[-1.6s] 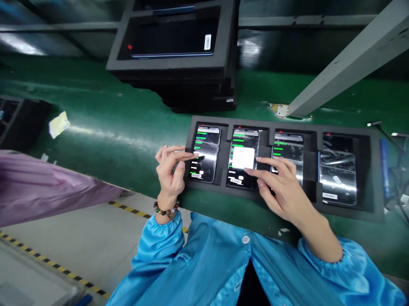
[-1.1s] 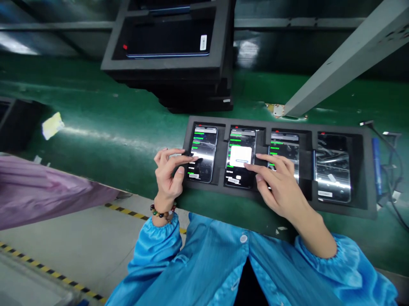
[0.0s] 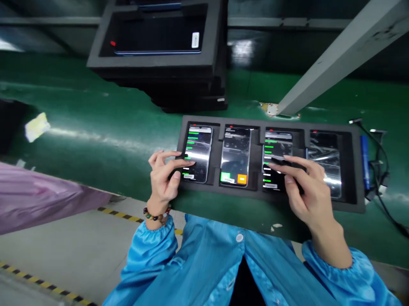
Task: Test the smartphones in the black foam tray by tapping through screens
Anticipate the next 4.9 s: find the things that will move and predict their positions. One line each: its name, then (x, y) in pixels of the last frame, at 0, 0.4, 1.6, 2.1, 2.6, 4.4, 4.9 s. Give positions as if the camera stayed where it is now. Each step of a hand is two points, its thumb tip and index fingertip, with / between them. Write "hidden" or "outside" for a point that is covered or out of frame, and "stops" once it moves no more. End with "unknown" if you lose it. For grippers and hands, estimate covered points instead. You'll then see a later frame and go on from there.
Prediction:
black foam tray of phones: (268, 162) (268, 162) (268, 162) (268, 162) (268, 162) (267, 163) (311, 184)
left hand: (179, 173)/(191, 165) (179, 163)/(190, 156) (187, 144)/(195, 141) (202, 151)/(208, 144) (225, 155)/(231, 146) (183, 146)/(181, 133) (180, 145)/(195, 135)
right hand: (287, 179)/(274, 169) (296, 183)/(282, 173) (302, 176)/(292, 163) (298, 175)/(289, 161) (299, 179)/(288, 167) (366, 169)/(360, 167) outside/(393, 193)

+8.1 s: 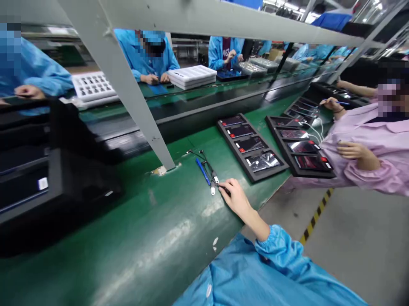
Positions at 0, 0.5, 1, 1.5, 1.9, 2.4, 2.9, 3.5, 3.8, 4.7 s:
black foam tray of phones: (26, 157) outside (1, 253) (11, 296) outside (136, 265) (147, 240) stops
blue smartphone: (22, 187) outside (61, 272) outside hidden outside (50, 299) (61, 293) outside outside
blue smartphone: (22, 156) outside (43, 221) (66, 254) outside (126, 272) (136, 255) (136, 255) (136, 255) (130, 260)
blue smartphone: hidden outside outside (5, 234) (104, 267) (164, 234) (172, 223) (172, 223) (172, 223) (168, 220)
blue smartphone: hidden outside outside outside (95, 221) (184, 213) (185, 202) (190, 199) (191, 200) (196, 204)
right hand: (221, 189)/(217, 186) (221, 190)/(220, 187) (157, 216)/(143, 225) (149, 287)/(139, 266) (135, 209)/(135, 211) (204, 230)/(202, 242) (186, 220)/(189, 198) (190, 211)/(192, 192) (186, 205)/(186, 190) (154, 230)/(156, 220)

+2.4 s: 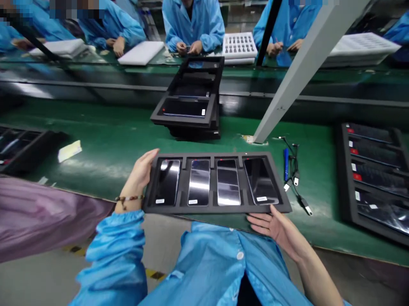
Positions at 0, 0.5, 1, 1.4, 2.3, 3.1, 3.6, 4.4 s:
black foam tray of phones: (214, 183) (223, 175) stops
blue smartphone: (167, 181) (178, 163) (183, 164) (181, 172) (181, 176) (180, 178) stops
blue smartphone: (199, 181) (205, 177) (205, 177) (205, 177) (206, 177) (206, 183) (206, 183) (209, 180)
blue smartphone: (228, 181) (234, 179) (234, 179) (234, 179) (236, 175) (239, 185) (239, 185) (234, 181)
left hand: (158, 151)/(160, 151) (186, 167)/(178, 154) (191, 169)/(186, 157) (188, 170)/(185, 160) (215, 177)/(216, 165) (191, 177)/(184, 165) (193, 171)/(190, 163) (216, 176)/(217, 163)
right hand: (269, 206)/(256, 211) (254, 186)/(264, 173) (260, 183)/(269, 170) (258, 176)/(264, 165) (230, 173)/(233, 168) (260, 192)/(271, 177) (256, 191)/(267, 179) (228, 192)/(235, 176)

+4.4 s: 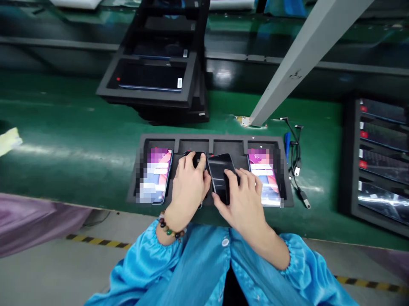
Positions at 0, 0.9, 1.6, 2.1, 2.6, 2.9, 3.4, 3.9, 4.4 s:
blue smartphone: (224, 177) (234, 169) stops
left hand: (203, 171)/(204, 155) (192, 174)/(190, 160) (166, 174)/(171, 163) unknown
right hand: (217, 191)/(225, 171) (227, 190)/(241, 166) (270, 185)/(264, 169) (287, 170)/(276, 153) (293, 158)/(276, 146) (298, 157)/(272, 152) (301, 160)/(272, 165) (301, 162)/(271, 166) (302, 165)/(274, 165)

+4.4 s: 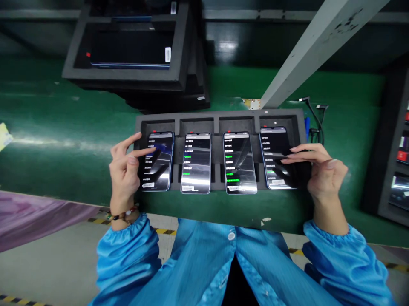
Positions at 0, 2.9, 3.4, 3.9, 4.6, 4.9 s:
left hand: (134, 158)/(152, 151) (128, 159)/(144, 149) (119, 163)/(141, 158) (150, 166)/(162, 155) (155, 162)/(163, 146) (135, 161)/(144, 144)

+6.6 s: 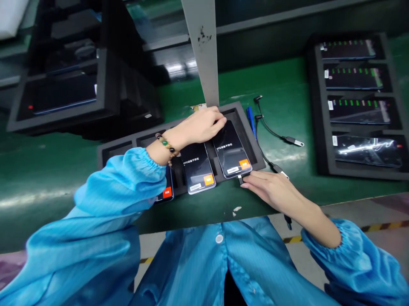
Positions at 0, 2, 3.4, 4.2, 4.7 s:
short black USB adapter cable: (272, 131) (239, 220) (223, 205) stops
short black USB adapter cable: (267, 161) (267, 161) (271, 136) (223, 176) (186, 207)
left hand: (227, 120)/(222, 129) (198, 132)/(192, 141) (172, 135)/(178, 143) (155, 147)/(164, 150) unknown
right hand: (244, 185)/(245, 186) (235, 230)/(229, 226) (259, 117)/(265, 120) unknown

